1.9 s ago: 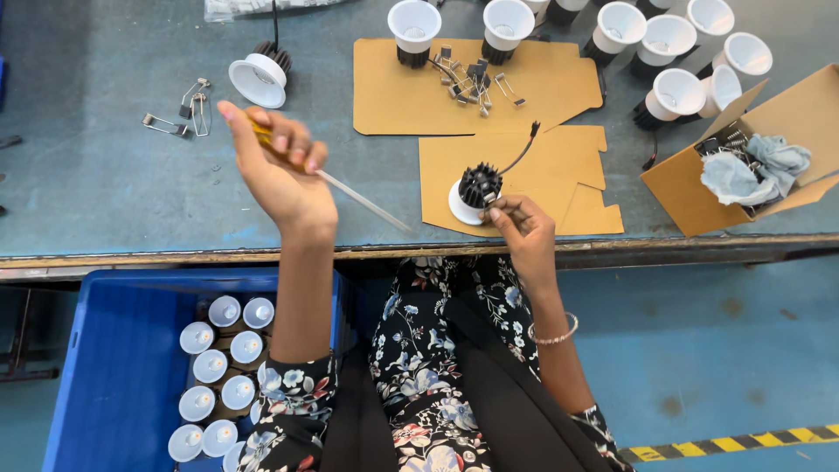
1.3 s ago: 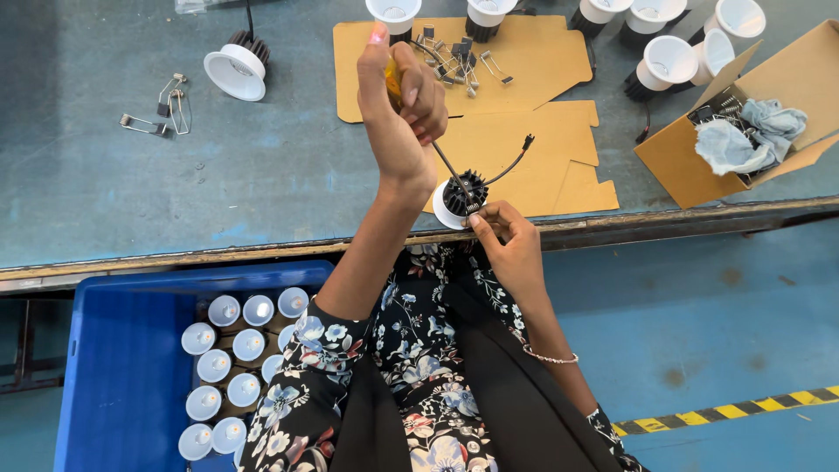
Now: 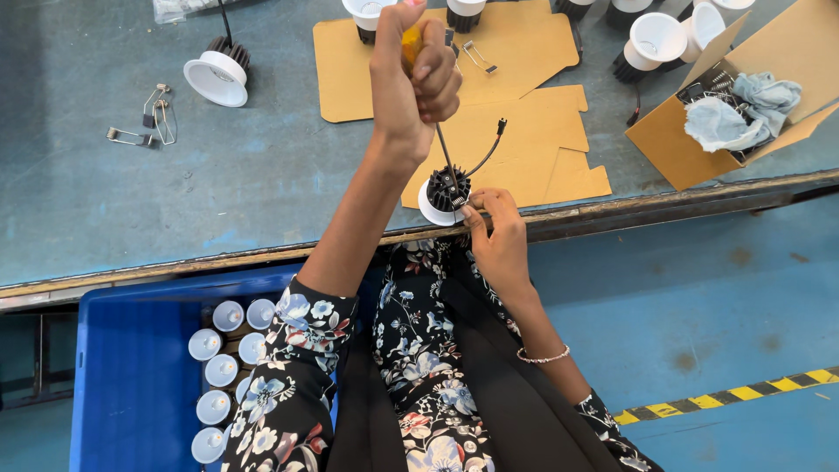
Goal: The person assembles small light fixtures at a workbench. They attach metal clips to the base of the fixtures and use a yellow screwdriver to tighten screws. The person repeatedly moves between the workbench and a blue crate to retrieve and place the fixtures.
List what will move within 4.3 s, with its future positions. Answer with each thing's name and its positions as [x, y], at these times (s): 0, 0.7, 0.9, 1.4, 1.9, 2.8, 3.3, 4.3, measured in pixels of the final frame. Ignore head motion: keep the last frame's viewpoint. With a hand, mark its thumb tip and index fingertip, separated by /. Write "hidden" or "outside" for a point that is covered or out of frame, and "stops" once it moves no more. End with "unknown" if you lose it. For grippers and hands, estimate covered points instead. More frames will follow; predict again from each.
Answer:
yellow screwdriver: [430, 98] [414, 95] [415, 96] [388, 106] [265, 164] [288, 160] stops
white and black light fixture: [446, 194] [447, 195] [448, 195] [456, 196] [459, 149] [449, 141] stops
metal spring clip: [478, 56] [478, 56] [478, 56] [478, 56] [478, 56] [518, 77] hidden hidden
left hand: [410, 4]/[406, 73] [382, 3]/[386, 67] [386, 1]/[388, 68] [290, 20]/[346, 80] [193, 181]/[213, 181] [248, 152]/[246, 145] [460, 213]/[450, 224] [461, 217]/[453, 251]
right hand: [465, 206]/[471, 203] [472, 199]/[474, 200] [473, 199]/[472, 198] [432, 208]/[474, 174] [475, 164]/[439, 128] [524, 70]/[512, 69] [469, 227]/[462, 214] [464, 242]/[455, 234]

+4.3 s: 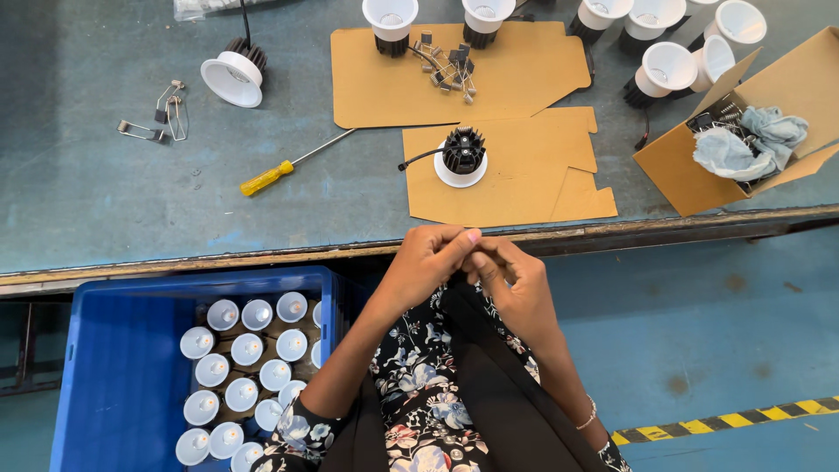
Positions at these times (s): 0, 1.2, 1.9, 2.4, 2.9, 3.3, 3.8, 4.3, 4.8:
white and black light fixture: [461, 156] [465, 180] [474, 195] [474, 195] [478, 199] [482, 199] [482, 203] [486, 193] [482, 186]
metal spring clip: hidden [512, 222] [483, 219] [479, 216] [484, 217] [484, 218] [491, 217] [494, 199] [498, 186]
left hand: [474, 231]/[464, 263] [466, 201]/[450, 166] [456, 197]/[468, 184] [462, 196]/[467, 186] [466, 204]/[470, 192] [467, 205]/[471, 193] [467, 211]/[473, 202] [471, 209]/[479, 193] [474, 196]/[477, 179]
right hand: [475, 255]/[467, 247] [516, 224]/[495, 221] [483, 216]/[463, 225] [475, 221]/[457, 231] [473, 228]/[461, 234] [471, 231]/[460, 236] [480, 234]/[485, 226] [488, 212]/[479, 180] [488, 199]/[481, 172]

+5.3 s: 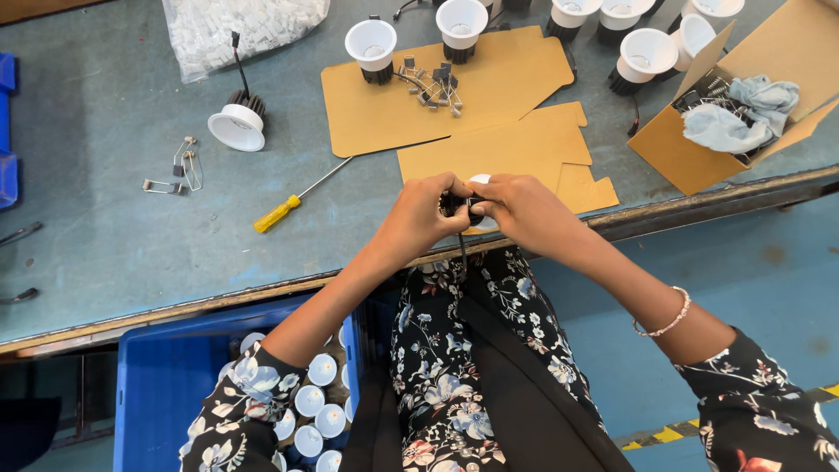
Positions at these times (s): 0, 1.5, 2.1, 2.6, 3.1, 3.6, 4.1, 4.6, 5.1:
yellow screwdriver: [299, 198] [299, 198] [297, 189] [251, 201] [356, 148] [371, 137] [382, 131] [380, 129] [393, 118]
white and black light fixture: [472, 203] [474, 206] [461, 195] [438, 206] stops
metal spring clip: [475, 203] [489, 194] [484, 208] [454, 222] [454, 220] [454, 218] [454, 217] [458, 216] [459, 211]
left hand: [466, 208]/[464, 195] [476, 221]/[475, 178] [281, 214]/[260, 203] [97, 168]/[208, 180] [315, 70]/[355, 122] [335, 46]/[351, 119] [360, 40]/[354, 104] [360, 32]/[354, 98] [398, 20]/[377, 86]
right hand: [479, 210]/[465, 192] [491, 206]/[492, 184] [469, 217]/[480, 210] [441, 229]/[455, 226] [441, 229]/[456, 227] [442, 227]/[457, 225] [457, 215]/[461, 223] stops

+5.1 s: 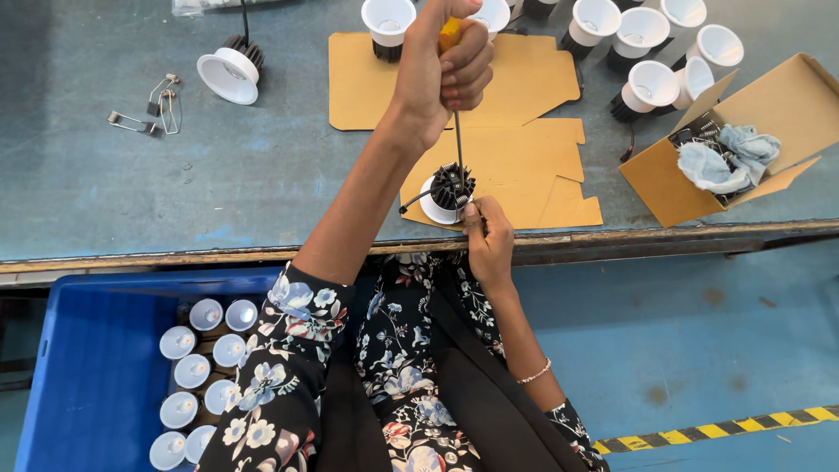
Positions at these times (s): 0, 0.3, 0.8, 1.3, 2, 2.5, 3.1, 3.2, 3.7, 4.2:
yellow screwdriver: [455, 92] [460, 97] [447, 94] [466, 88] [462, 90] [450, 87] [463, 86] [461, 86] [463, 94] [437, 88]
left hand: [469, 2]/[430, 63] [479, 9]/[435, 65] outside/[416, 55] outside/[438, 54] outside/[430, 48] outside/[412, 46] outside/[425, 44] outside/[423, 45] outside/[427, 51] outside/[398, 57]

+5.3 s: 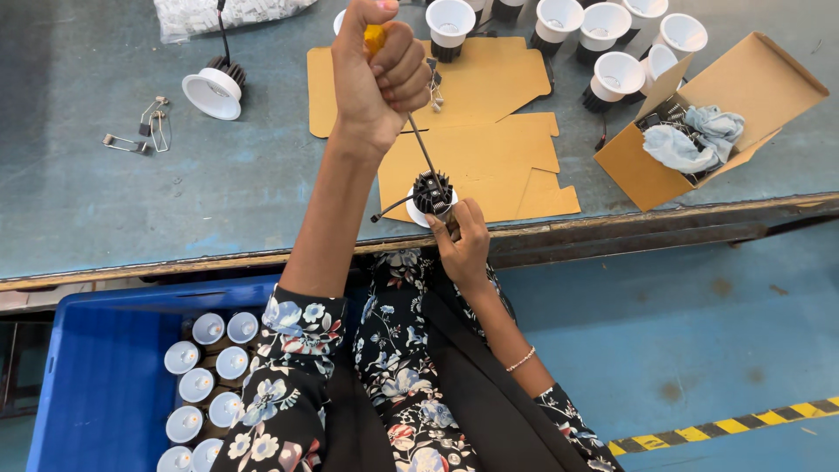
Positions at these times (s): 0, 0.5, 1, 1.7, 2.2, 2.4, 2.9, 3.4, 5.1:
yellow screwdriver: [400, 97] [409, 105] [412, 109] [406, 109] [416, 108] [411, 106] [377, 91] [303, 259] hidden
white and black light fixture: [431, 199] [432, 198] [431, 199] [431, 199] [430, 197] [435, 197] [427, 201] [421, 233] outside
left hand: [385, 5]/[364, 70] [400, 17]/[374, 81] [404, 24]/[377, 81] [391, 16]/[372, 78] [405, 16]/[384, 81] [391, 16]/[375, 79] outside/[339, 69] [338, 240]/[323, 242] outside
right hand: [429, 214]/[450, 226] [427, 214]/[449, 225] [428, 213]/[450, 224] [432, 215]/[450, 223] [429, 213]/[451, 224] [434, 213]/[455, 225] [418, 215]/[450, 203] [440, 212]/[406, 232] [476, 205]/[474, 216]

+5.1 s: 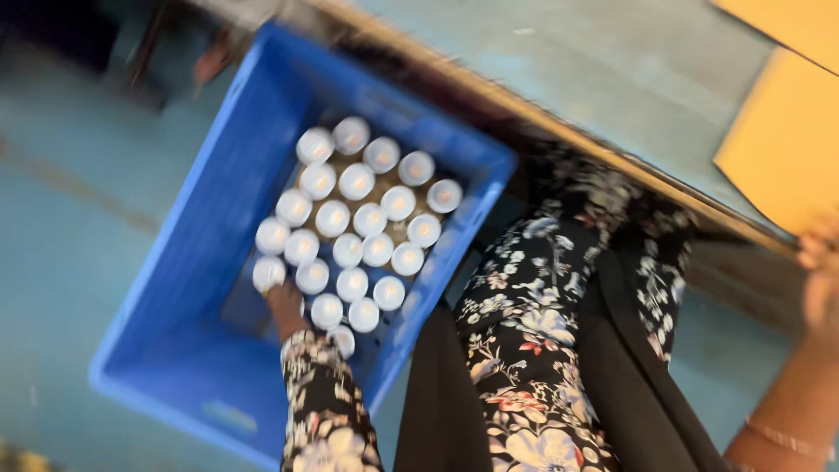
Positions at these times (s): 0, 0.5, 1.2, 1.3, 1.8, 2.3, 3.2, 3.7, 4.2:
white and black light fixture: [270, 274] [326, 244] hidden hidden hidden hidden hidden hidden hidden
left hand: [275, 237]/[282, 241] [281, 199]/[290, 200] outside outside outside outside outside outside outside

